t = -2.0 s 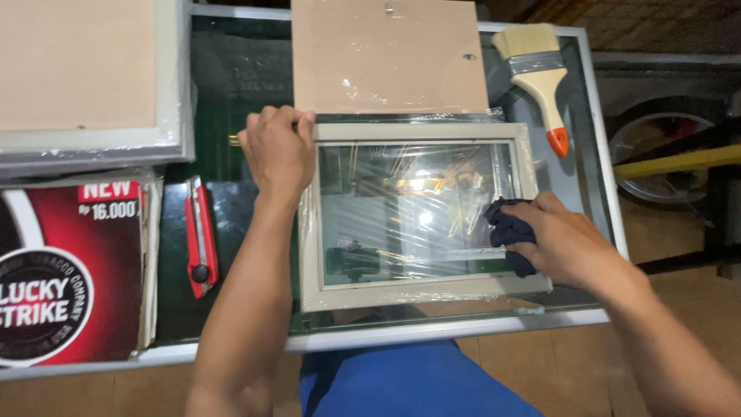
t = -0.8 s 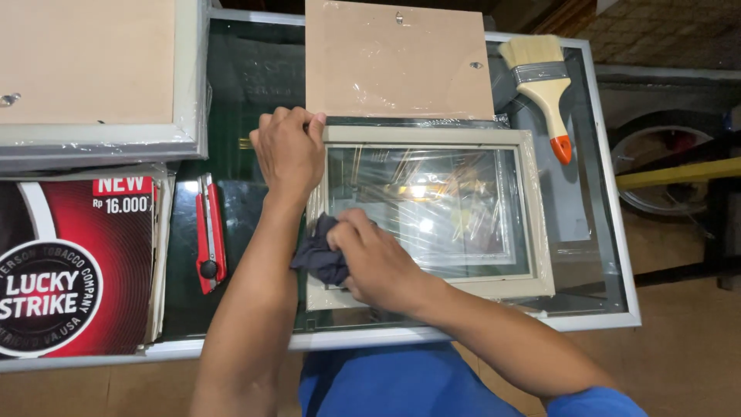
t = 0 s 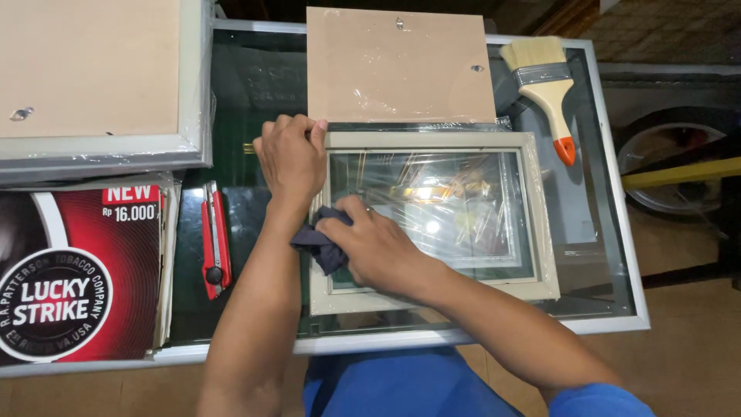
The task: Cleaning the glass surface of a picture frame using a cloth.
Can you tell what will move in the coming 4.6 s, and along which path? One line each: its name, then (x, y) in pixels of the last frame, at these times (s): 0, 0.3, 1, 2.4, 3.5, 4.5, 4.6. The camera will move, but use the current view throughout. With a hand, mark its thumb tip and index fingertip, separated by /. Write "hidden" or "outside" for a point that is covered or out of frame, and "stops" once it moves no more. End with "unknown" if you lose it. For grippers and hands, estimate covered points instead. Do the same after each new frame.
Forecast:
dark blue cloth: (325, 239) (499, 229) (453, 206) (339, 197) (510, 185) (326, 211) (336, 212)
right hand: (358, 253)/(324, 225) (524, 257)/(491, 215) (459, 229)/(467, 198) (354, 215)/(342, 184) (503, 199)/(516, 175) (335, 231)/(331, 205) (344, 234)/(340, 200)

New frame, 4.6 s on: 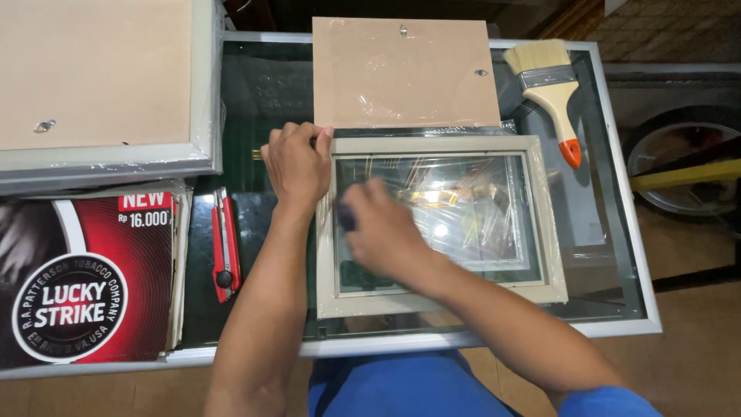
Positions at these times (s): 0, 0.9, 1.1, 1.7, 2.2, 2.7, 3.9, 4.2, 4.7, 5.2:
dark blue cloth: (347, 215) (382, 228) (492, 184) (484, 225) (462, 275) (478, 201) (384, 257) (373, 228) (348, 176) (519, 170)
right hand: (356, 237)/(351, 204) (409, 255)/(380, 234) (502, 202)/(485, 182) (504, 245)/(475, 233) (498, 287)/(454, 280) (479, 228)/(465, 200) (410, 277)/(384, 265) (397, 245)/(370, 223) (370, 200)/(347, 176) (540, 193)/(511, 168)

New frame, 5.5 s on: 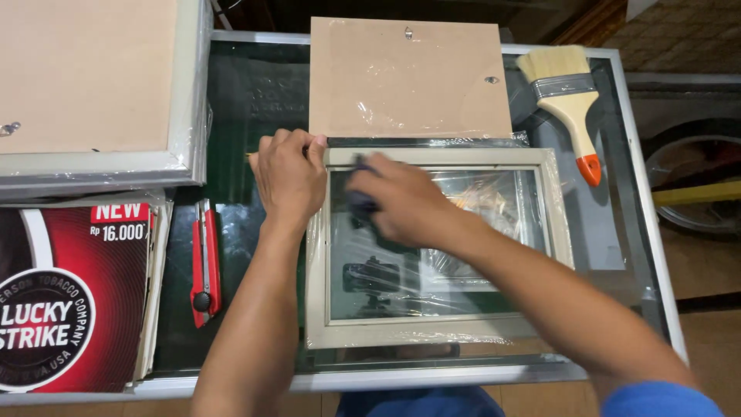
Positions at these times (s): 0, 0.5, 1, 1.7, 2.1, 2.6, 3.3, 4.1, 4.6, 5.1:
dark blue cloth: (361, 195) (547, 205) (337, 201) (375, 223) (482, 234) (351, 236) (430, 250) (398, 292) (338, 184) (518, 183)
right hand: (385, 214)/(355, 189) (550, 226)/(536, 199) (364, 224)/(332, 204) (401, 244)/(363, 217) (510, 264)/(472, 236) (376, 254)/(340, 231) (460, 287)/(419, 256) (440, 326)/(389, 296) (363, 204)/(337, 176) (522, 206)/(515, 179)

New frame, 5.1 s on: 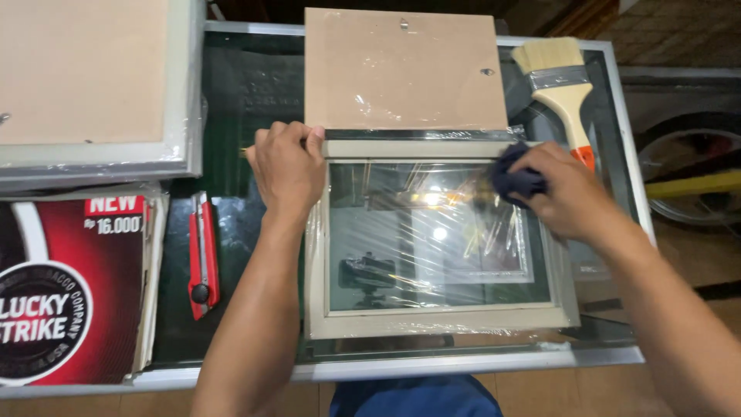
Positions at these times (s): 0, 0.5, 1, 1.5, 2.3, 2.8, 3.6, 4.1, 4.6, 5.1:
dark blue cloth: (516, 176) (376, 188) (526, 196) (386, 279) (358, 254) (525, 227) (505, 214) (425, 208) (347, 197) (528, 190)
right hand: (520, 199)/(514, 173) (402, 209)/(374, 185) (544, 215)/(526, 197) (424, 308)/(389, 288) (387, 280)/(355, 248) (549, 250)/(522, 227) (526, 235)/(495, 214) (452, 230)/(425, 208) (376, 216)/(345, 189) (532, 214)/(521, 188)

